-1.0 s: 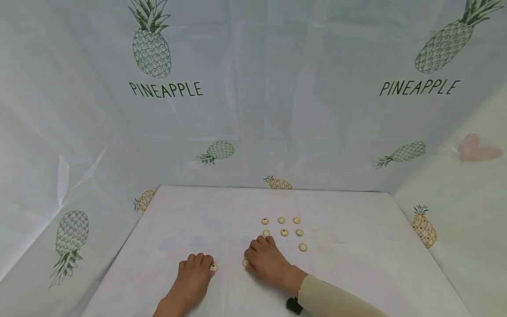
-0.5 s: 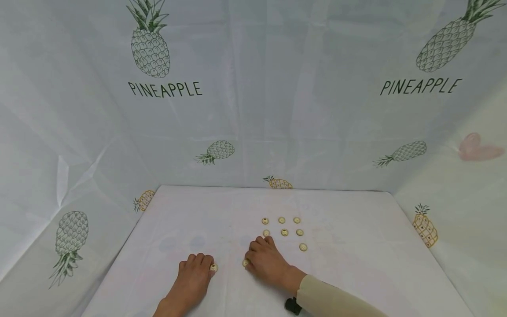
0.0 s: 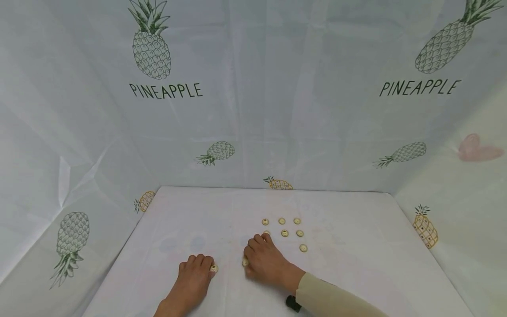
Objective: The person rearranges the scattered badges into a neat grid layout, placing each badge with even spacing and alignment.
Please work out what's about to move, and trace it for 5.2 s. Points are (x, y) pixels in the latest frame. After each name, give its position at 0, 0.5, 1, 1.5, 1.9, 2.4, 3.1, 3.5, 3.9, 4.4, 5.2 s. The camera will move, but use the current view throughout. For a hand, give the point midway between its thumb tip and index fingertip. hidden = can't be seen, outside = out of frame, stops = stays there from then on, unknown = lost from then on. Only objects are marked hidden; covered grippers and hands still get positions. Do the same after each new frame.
small round gold badge: (245, 262) (249, 260) (260, 258) (280, 251) (292, 245) (285, 246) stops
right hand: (249, 265) (255, 262) (265, 260) (283, 254) (296, 250) (290, 249) stops

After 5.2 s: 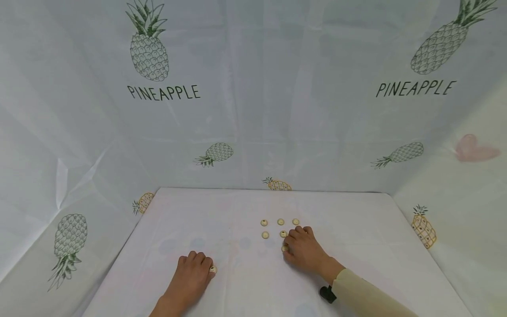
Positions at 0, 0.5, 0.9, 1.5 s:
small round gold badge: (213, 269) (222, 261) (248, 251) (267, 250)
left hand: (210, 277) (219, 264) (246, 254) (266, 252)

